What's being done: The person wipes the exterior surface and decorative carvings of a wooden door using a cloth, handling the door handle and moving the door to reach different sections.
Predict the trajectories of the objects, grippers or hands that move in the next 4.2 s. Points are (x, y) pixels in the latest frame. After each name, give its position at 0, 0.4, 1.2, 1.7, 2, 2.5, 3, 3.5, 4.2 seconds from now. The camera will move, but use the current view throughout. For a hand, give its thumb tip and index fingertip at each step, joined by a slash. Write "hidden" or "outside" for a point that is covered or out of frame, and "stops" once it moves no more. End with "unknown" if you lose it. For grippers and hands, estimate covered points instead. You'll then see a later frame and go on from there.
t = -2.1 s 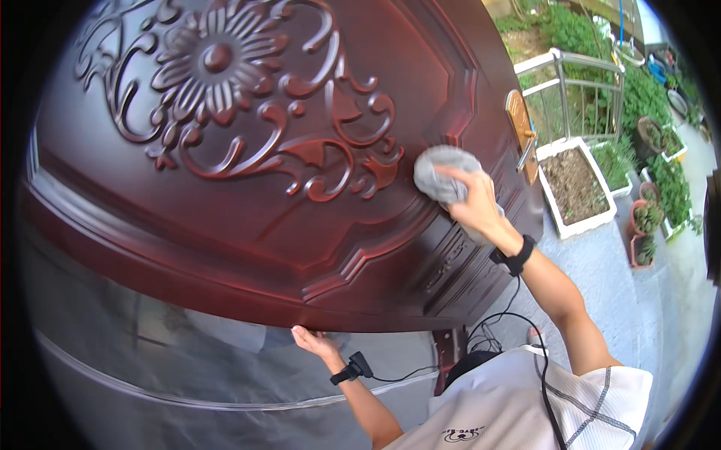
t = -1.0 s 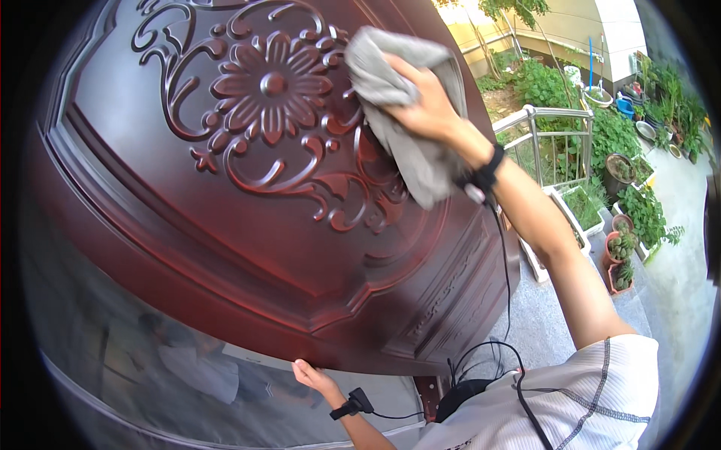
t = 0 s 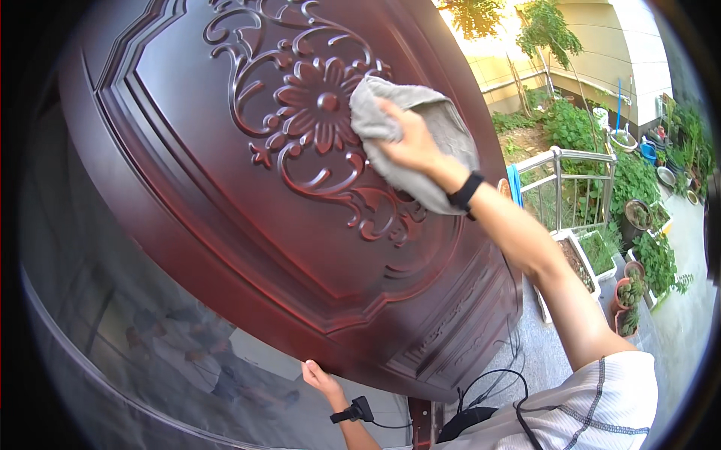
gray cleaning cloth: (411, 135) (416, 250) (401, 251) (371, 188) (270, 234) (301, 176) (323, 174) (328, 204) (325, 180)
dark red carved wooden door: (332, 202) (319, 210) (308, 217) (332, 214) (336, 224) (339, 225) (342, 219) (344, 218) (317, 203)
left hand: (304, 360)/(316, 363) (298, 360)/(310, 363) (296, 359)/(310, 365) (311, 353)/(321, 349) (314, 349)/(324, 351) (330, 343)/(334, 349) (322, 341)/(327, 347) (303, 358)/(312, 363) (294, 366)/(301, 361)
right hand: (377, 137)/(376, 103) (421, 267)/(390, 253) (405, 277)/(379, 246) (317, 179)/(326, 137) (241, 214)/(228, 166) (270, 168)/(254, 125) (290, 155)/(275, 112) (322, 214)/(286, 176) (313, 215)/(276, 183)

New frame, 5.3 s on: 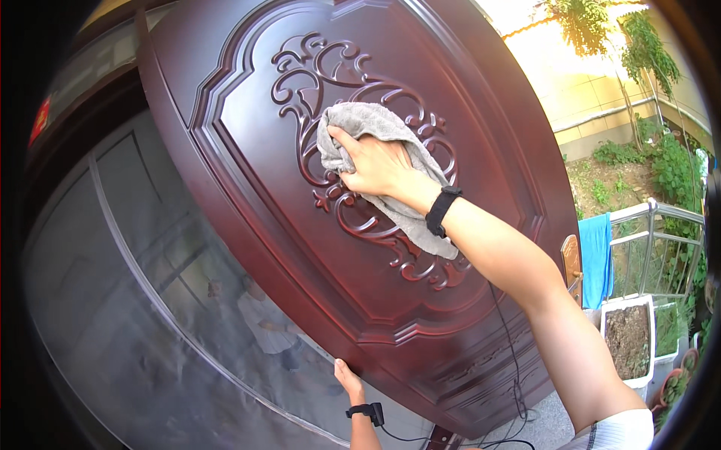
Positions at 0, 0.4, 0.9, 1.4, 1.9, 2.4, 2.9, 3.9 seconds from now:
gray cleaning cloth: (377, 157) (392, 151) (433, 258) (361, 297) (480, 348) (437, 266) (479, 310) (513, 237)
dark red carved wooden door: (389, 225) (398, 222) (393, 250) (415, 292) (393, 293) (389, 266) (391, 264) (391, 272)
left hand: (336, 356)/(347, 353) (346, 356)/(355, 348) (359, 347)/(366, 352) (345, 349)/(351, 350) (304, 348)/(316, 349) (304, 348)/(315, 347) (309, 349)/(322, 347) (295, 362)/(294, 360)
right hand: (350, 170)/(333, 127) (354, 137)/(354, 94) (419, 244)/(420, 197) (348, 323)/(332, 295) (478, 363)/(466, 346) (398, 301)/(388, 278) (452, 316)/(459, 293) (488, 239)/(504, 215)

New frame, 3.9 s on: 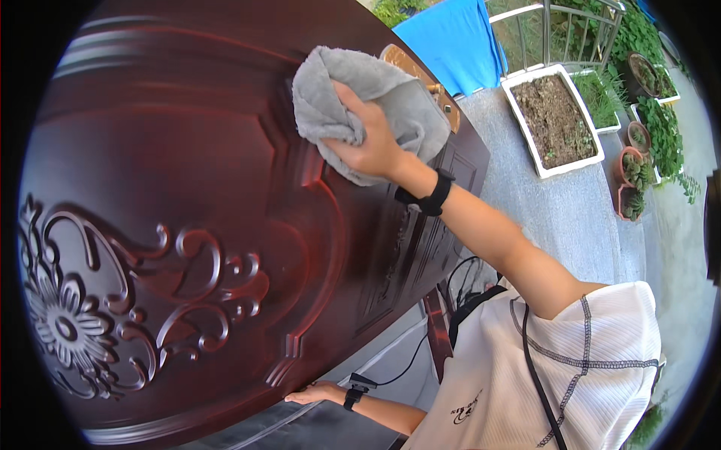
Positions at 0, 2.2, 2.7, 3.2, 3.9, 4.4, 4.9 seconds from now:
gray cleaning cloth: (366, 107) (389, 328) (395, 303) (388, 229) (429, 226) (416, 252) (418, 237)
dark red carved wooden door: (254, 219) hidden (329, 269) (327, 273) (326, 279) (307, 245) (315, 273)
right hand: (325, 135)/(326, 84) (375, 348)/(370, 324) (382, 328)/(377, 298) (360, 270)/(360, 250) (410, 231)/(424, 215) (404, 242)/(420, 226) (401, 248)/(415, 229)

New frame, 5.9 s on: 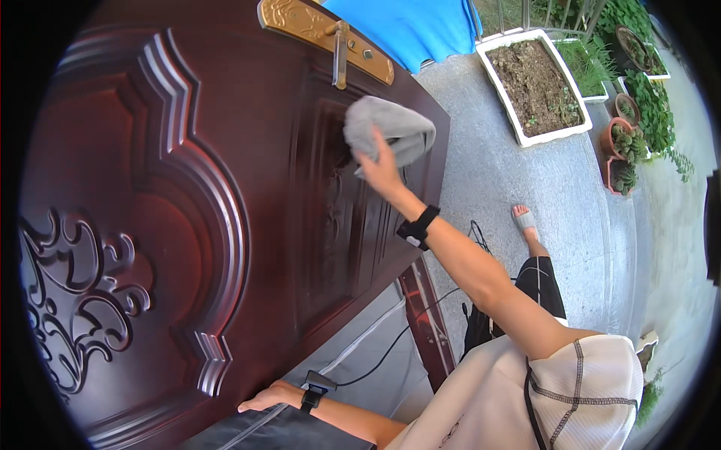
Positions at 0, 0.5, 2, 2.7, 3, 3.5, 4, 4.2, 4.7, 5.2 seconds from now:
gray cleaning cloth: (388, 129) (334, 98) (359, 346) (338, 285) (352, 321) (337, 356) (222, 393) (204, 405) (332, 311) (169, 439)
dark red carved wooden door: (231, 214) (234, 213) (215, 385) (217, 436) (227, 435) (227, 435) (259, 229) (268, 173) (239, 138) (148, 88)
left hand: (237, 405)/(236, 393) (238, 406)/(236, 394) (240, 389)/(256, 376) (238, 375)/(251, 361) (283, 366)/(287, 364) (356, 336)/(334, 330) (217, 375)/(216, 395) (160, 397)/(169, 420) (327, 301)/(322, 321) (158, 425)/(163, 449)
right hand: (350, 147)/(362, 119) (299, 113)/(314, 69) (366, 360)/(344, 355) (356, 292)/(344, 315) (357, 300)/(326, 321) (346, 364)/(316, 370) (359, 16)/(362, 18) (379, 25)/(381, 20) outside/(356, 1) outside/(375, 1)

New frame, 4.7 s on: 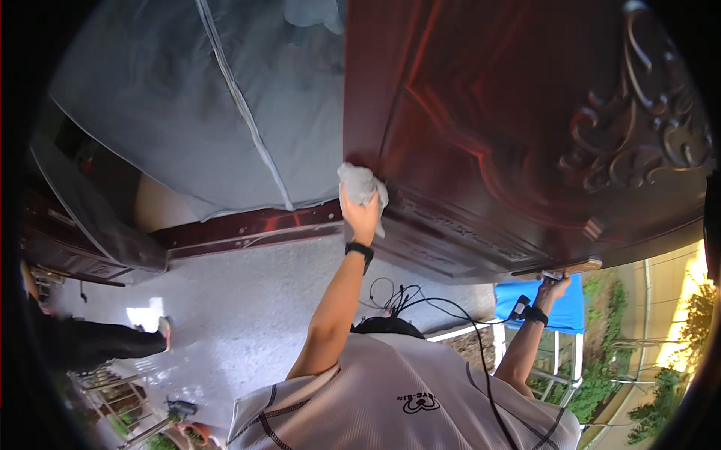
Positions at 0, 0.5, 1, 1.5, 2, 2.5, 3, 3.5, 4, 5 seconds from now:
gray cleaning cloth: (363, 189) outside (384, 131) (354, 55) hidden outside (533, 119) (591, 141) (644, 42) hidden
dark red carved wooden door: (513, 146) (592, 116) (582, 92) (539, 82) (539, 94) (533, 94) (538, 85) (546, 84) (552, 93) (550, 86)
left hand: (375, 187)/(350, 173) outside (415, 143)/(398, 131) (375, 59)/(349, 33) unknown
right hand: (568, 271)/(561, 265) (564, 271)/(556, 274) (557, 282)/(551, 286) (547, 274)/(542, 276) (539, 276)/(534, 276) (542, 271)/(538, 271) (545, 273)/(542, 273) stops

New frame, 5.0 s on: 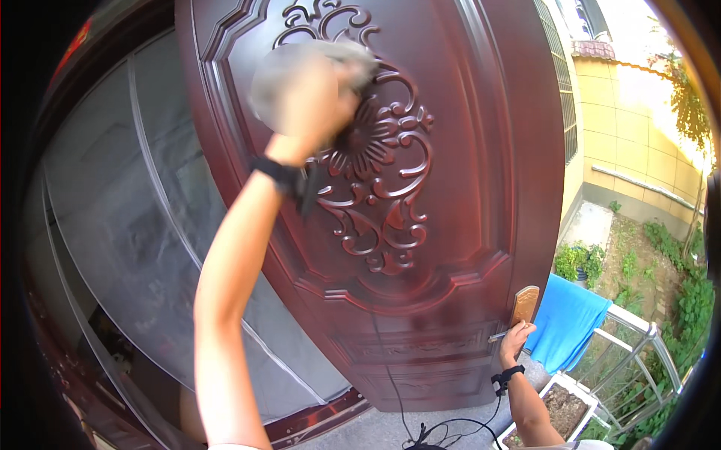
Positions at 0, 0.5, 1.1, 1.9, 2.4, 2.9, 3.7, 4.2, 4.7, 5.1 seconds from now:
gray cleaning cloth: (310, 79) (395, 191) (405, 262) (384, 342) (421, 352) (370, 349) (350, 342) (355, 366) (346, 343) (352, 340)
dark red carved wooden door: (389, 214) (377, 214) (376, 220) (447, 295) (465, 282) (472, 236) (469, 273) (462, 280) (467, 287) (461, 296)
left hand: (342, 87)/(350, 73) (394, 187)/(408, 179) (409, 267)/(411, 262) (389, 346)/(385, 334) (428, 356)/(429, 351) (388, 348)/(375, 342) (367, 343)/(355, 339) (368, 358)/(362, 355) (355, 337)/(348, 338) (355, 332)/(349, 336)
right hand: (526, 318)/(528, 321) (523, 319)/(524, 322) (518, 322)/(519, 324) (544, 315)/(545, 317) (551, 303)/(551, 301) (564, 292)/(566, 291) (549, 305)/(555, 301) (549, 307)/(550, 304) stops

